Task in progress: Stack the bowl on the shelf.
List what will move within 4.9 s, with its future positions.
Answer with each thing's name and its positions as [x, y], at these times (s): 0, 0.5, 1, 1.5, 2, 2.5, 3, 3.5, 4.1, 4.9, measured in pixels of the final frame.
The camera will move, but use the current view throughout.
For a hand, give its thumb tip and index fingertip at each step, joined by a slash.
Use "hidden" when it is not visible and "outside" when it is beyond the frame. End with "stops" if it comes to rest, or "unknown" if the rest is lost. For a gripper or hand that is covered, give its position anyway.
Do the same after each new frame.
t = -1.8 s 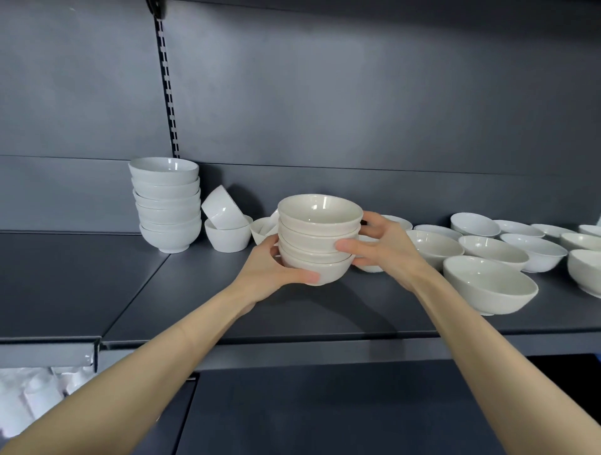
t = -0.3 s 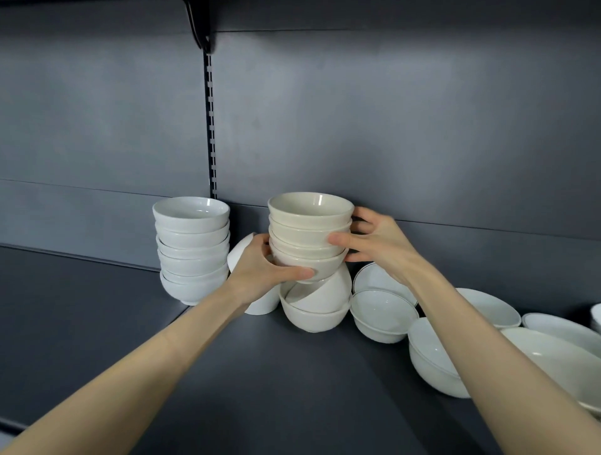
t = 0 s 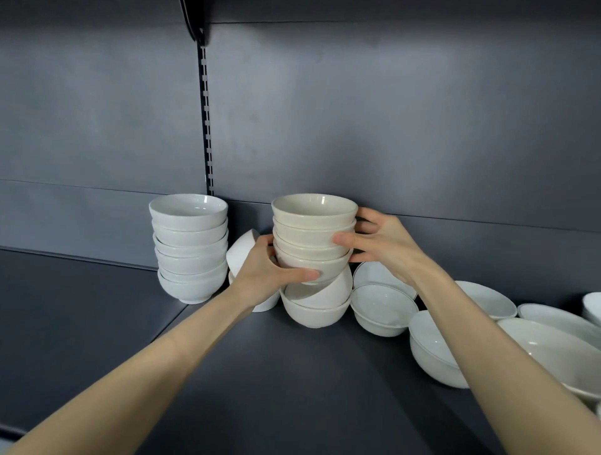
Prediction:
stack of four cream bowls: [315, 236] [320, 245] [321, 253] [319, 258] [321, 260] [322, 272] [305, 286] [226, 286] [183, 275] [174, 278]
cream bowl: [321, 293] [321, 293] [322, 304] [323, 306] [323, 308] [324, 323] [307, 344] [229, 346] [182, 329] [179, 331]
cream bowl: [316, 314] [316, 314] [316, 314] [316, 314] [316, 323] [314, 344] [299, 370] [222, 373] [174, 351] [175, 351]
left hand: [314, 277]/[289, 243] [329, 288]/[297, 248] [327, 299]/[296, 256] [326, 311]/[297, 263] [323, 313]/[298, 265] [320, 323]/[300, 272] [306, 353]/[278, 285] [216, 356]/[200, 291] [153, 316]/[147, 275] [146, 319]/[128, 288]
right hand: [333, 238]/[336, 210] [340, 251]/[342, 218] [341, 261]/[343, 231] [338, 272]/[343, 237] [340, 267]/[345, 236] [344, 278]/[349, 250] [330, 296]/[340, 263] [239, 299]/[259, 260] [180, 286]/[213, 252] [175, 285]/[212, 245]

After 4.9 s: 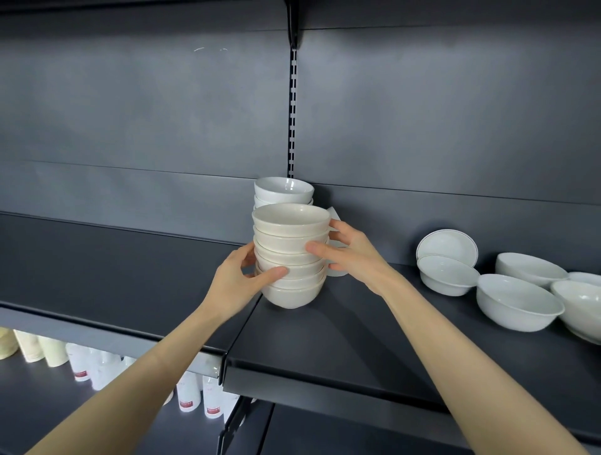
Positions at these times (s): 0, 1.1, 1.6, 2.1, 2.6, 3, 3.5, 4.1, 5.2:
small white bowl: [333, 216] [333, 216] [358, 230] [390, 243] [398, 261] [400, 268] [401, 270] [497, 231] [588, 231]
small white bowl: [336, 268] [336, 268] [364, 261] [390, 280] [396, 298] [395, 302] [398, 305] [490, 271] [592, 258]
left hand: [286, 267]/[275, 243] [362, 272]/[323, 256] [368, 273]/[335, 252] [385, 291]/[356, 266] [401, 307]/[376, 269] [401, 310]/[375, 271] [402, 317]/[381, 272] [483, 277]/[451, 236] [579, 265]/[525, 243]
right hand: [306, 242]/[319, 215] [359, 233]/[353, 233] [362, 229]/[359, 250] [389, 260]/[403, 275] [410, 267]/[425, 283] [413, 270]/[410, 276] [411, 280]/[413, 258] [511, 241]/[507, 226] [580, 242]/[571, 232]

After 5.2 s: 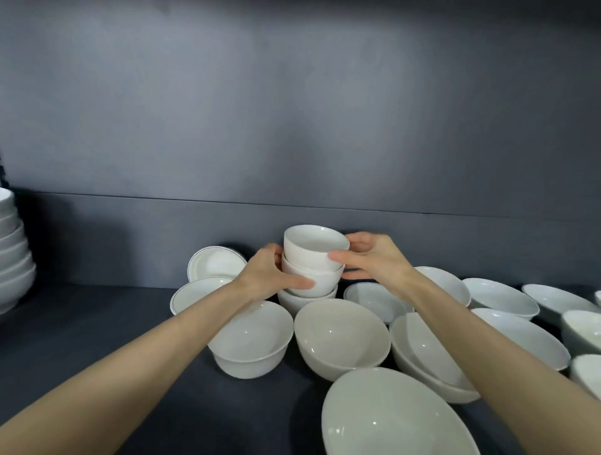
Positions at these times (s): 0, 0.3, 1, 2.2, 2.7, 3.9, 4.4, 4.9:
small white bowl: [316, 247] [311, 254] [313, 255] [146, 251] [141, 270] [135, 256] [135, 256] hidden
small white bowl: [314, 280] [310, 284] [311, 285] [132, 292] [126, 310] [128, 287] [128, 287] hidden
small white bowl: [306, 302] [306, 302] [298, 303] [126, 329] [131, 340] [136, 303] [136, 303] hidden
left hand: [315, 286]/[295, 257] [308, 295]/[289, 265] [303, 291]/[293, 266] [53, 317]/[64, 279] [43, 332]/[59, 289] [228, 342]/[240, 272] outside outside
right hand: [330, 256]/[332, 244] [323, 264]/[328, 250] [322, 262]/[324, 246] [78, 271]/[117, 245] [73, 287]/[109, 260] [360, 342]/[378, 292] outside outside

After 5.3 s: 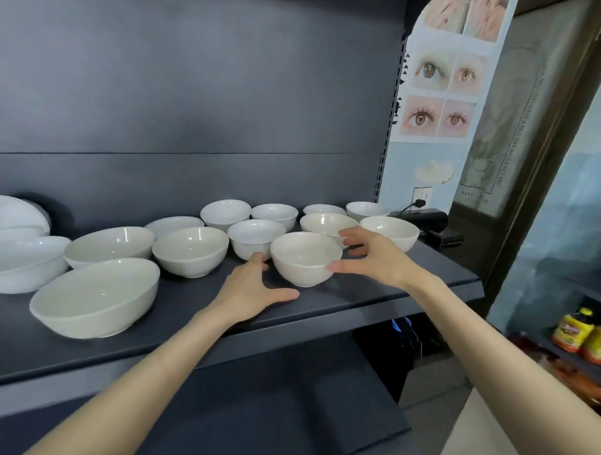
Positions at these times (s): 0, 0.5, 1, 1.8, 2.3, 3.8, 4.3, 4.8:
glossy cream bowl: [306, 258] [321, 243] [341, 202] [332, 218] [332, 218] [349, 236] stops
glossy cream bowl: [328, 225] [328, 225] [328, 225] [337, 239] [335, 241] [353, 251] stops
glossy cream bowl: [392, 232] [392, 232] [392, 232] [392, 232] [392, 232] [350, 209] [345, 217] [348, 217]
left hand: [298, 293]/[271, 256] [323, 272]/[298, 243] [341, 224]/[312, 201] [339, 239]/[322, 217] [339, 239]/[299, 206] [352, 255]/[335, 216] [357, 244]/[335, 220] [357, 248]/[333, 217]
right hand: [327, 267]/[336, 233] [345, 253]/[351, 227] [363, 207]/[360, 187] [354, 226]/[349, 214] [359, 217]/[353, 205] [358, 218]/[362, 189] [357, 228]/[357, 198] [356, 233]/[357, 198]

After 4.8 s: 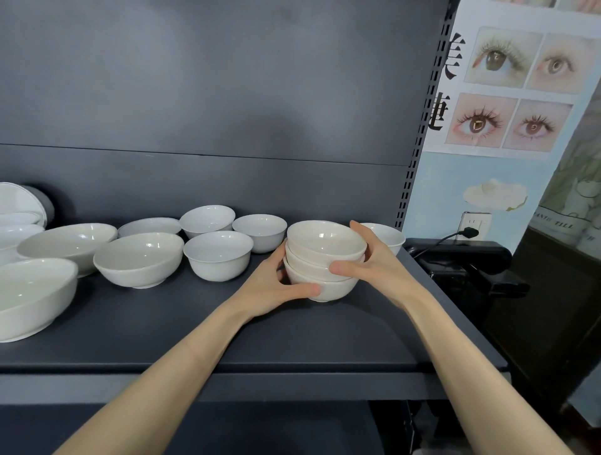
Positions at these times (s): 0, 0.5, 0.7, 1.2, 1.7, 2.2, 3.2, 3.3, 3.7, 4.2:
glossy cream bowl: [326, 244] [326, 243] [325, 244] [300, 242] stops
wide cream bowl: [35, 297] [35, 297] [35, 297] [35, 297] [35, 297] [49, 294] [86, 215] [89, 216] [90, 228] [71, 247]
wide cream bowl: [69, 245] [69, 245] [69, 245] [69, 245] [69, 245] [69, 245] [69, 245] [69, 258] [62, 266] [31, 291]
left hand: [319, 289]/[308, 241] [317, 290]/[313, 247] [306, 286]/[303, 265] [144, 283]/[150, 237] outside outside [9, 279]/[18, 237] [20, 276]/[31, 236] [21, 276]/[12, 265] outside
right hand: [327, 268]/[348, 221] [330, 266]/[349, 222] [330, 266]/[346, 229] [241, 271]/[252, 228] [33, 290]/[71, 242] outside [13, 229]/[44, 225] [20, 230]/[48, 226] [21, 243]/[46, 237] outside/[20, 258]

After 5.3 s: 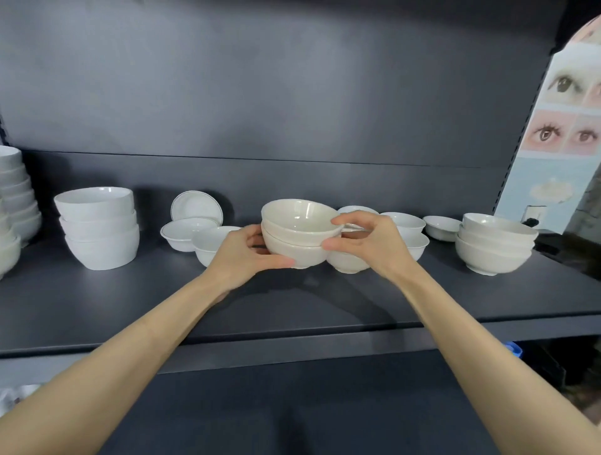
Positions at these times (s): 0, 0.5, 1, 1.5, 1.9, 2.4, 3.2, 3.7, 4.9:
wide cream bowl: [301, 220] [361, 202] [358, 219] [356, 225] [347, 232] [347, 233] [527, 159] [536, 188] [514, 197]
wide cream bowl: [300, 250] [357, 231] [355, 244] [355, 247] [346, 258] [346, 258] [515, 183] [525, 208] [507, 216]
wide cream bowl: [348, 261] [348, 261] [348, 261] [356, 261] [346, 273] [346, 273] [518, 200] [528, 223] [509, 228]
left hand: [292, 263]/[281, 233] [352, 238]/[333, 210] [353, 253]/[334, 224] [354, 264]/[338, 229] [339, 272]/[325, 239] [348, 284]/[332, 246] [515, 210]/[479, 180] [548, 227]/[493, 201] [522, 240]/[482, 213]
right hand: [322, 243]/[330, 223] [378, 222]/[385, 202] [375, 238]/[379, 219] [375, 245]/[376, 225] [365, 252]/[376, 213] [360, 253]/[365, 226] [550, 176]/[547, 158] [550, 205]/[543, 187] [531, 210]/[520, 193]

